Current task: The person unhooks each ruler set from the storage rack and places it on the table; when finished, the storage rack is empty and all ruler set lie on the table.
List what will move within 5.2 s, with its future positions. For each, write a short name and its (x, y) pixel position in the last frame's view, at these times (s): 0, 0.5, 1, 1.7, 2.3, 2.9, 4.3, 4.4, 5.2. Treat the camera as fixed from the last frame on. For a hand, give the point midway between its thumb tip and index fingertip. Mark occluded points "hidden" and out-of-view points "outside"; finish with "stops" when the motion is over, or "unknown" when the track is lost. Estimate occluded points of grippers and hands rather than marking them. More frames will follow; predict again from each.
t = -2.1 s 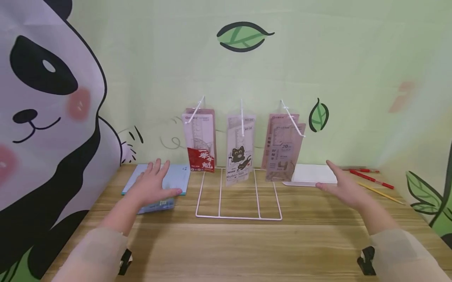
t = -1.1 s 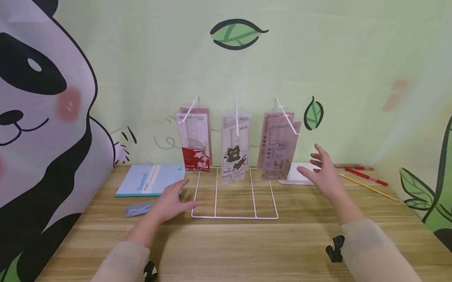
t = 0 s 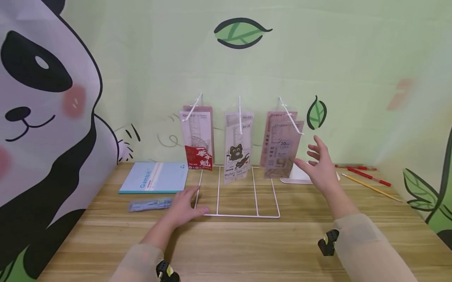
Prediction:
grey ruler set pack: (283, 150) (283, 150) (283, 150) (283, 150) (283, 153) (286, 159) (304, 170) (305, 171) (318, 174)
right hand: (296, 146) (293, 145) (288, 145) (287, 146) (287, 145) (292, 147) (306, 150) (307, 149) (316, 152)

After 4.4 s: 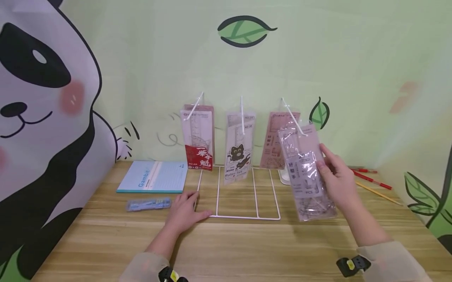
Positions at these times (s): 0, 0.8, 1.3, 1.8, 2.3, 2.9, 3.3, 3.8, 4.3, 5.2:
grey ruler set pack: (307, 173) (321, 177) (327, 179) (333, 181) (340, 183) (350, 182) (351, 182) (361, 174) (372, 177) (348, 205)
right hand: (309, 151) (319, 154) (324, 155) (327, 155) (332, 155) (339, 153) (340, 153) (353, 147) (361, 151) (330, 177)

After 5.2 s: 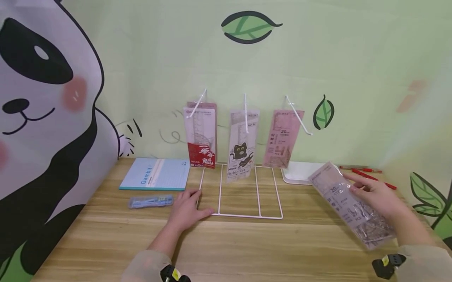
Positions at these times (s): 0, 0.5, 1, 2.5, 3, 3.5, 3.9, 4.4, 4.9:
grey ruler set pack: (352, 206) (341, 211) (337, 214) (330, 218) (327, 220) (320, 222) (315, 223) (309, 222) (307, 221)
right hand: (334, 177) (320, 185) (314, 189) (318, 207) (316, 212) (310, 212) (305, 210) (301, 211) (301, 206)

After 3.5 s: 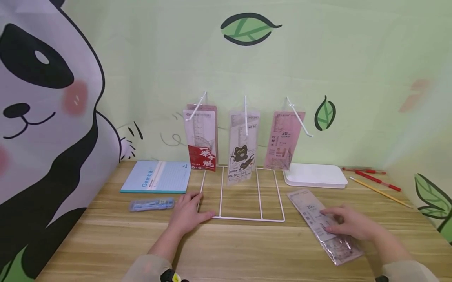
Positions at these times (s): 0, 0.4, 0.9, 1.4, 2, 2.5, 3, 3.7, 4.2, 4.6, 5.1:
grey ruler set pack: (323, 225) (318, 226) (312, 225) (308, 224) (306, 229) stops
pink ruler set pack: (284, 140) (284, 140) (284, 140) (284, 140) (284, 140) (284, 140) (281, 141) (283, 148) (285, 153) (290, 157) (292, 163)
right hand: (313, 215) (307, 213) (303, 214) (303, 208) (295, 161) (291, 135) (289, 129) (289, 131) (291, 133) (294, 137) (298, 141)

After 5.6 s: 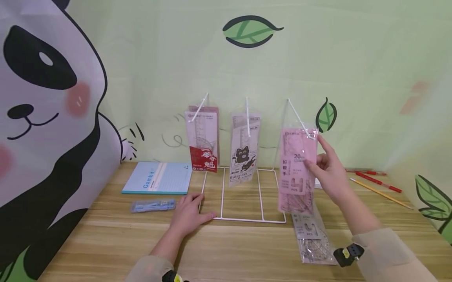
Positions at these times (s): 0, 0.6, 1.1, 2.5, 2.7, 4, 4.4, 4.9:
pink ruler set pack: (297, 171) (303, 175) (306, 179) (316, 189) (317, 189) (340, 188) (345, 191) (349, 202)
right hand: (303, 147) (307, 152) (311, 154) (320, 161) (321, 162) (345, 160) (349, 163) (346, 173)

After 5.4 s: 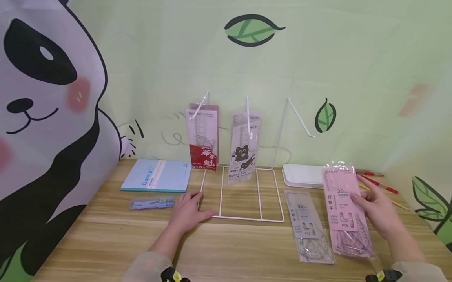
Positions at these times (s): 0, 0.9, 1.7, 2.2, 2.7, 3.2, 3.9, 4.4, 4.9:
pink ruler set pack: (347, 210) (345, 219) (344, 222) (342, 224) (341, 226) (341, 227) (339, 215) stops
right hand: (342, 180) (331, 190) (327, 201) (324, 204) (323, 206) (325, 202) (302, 179) (277, 160) (260, 146)

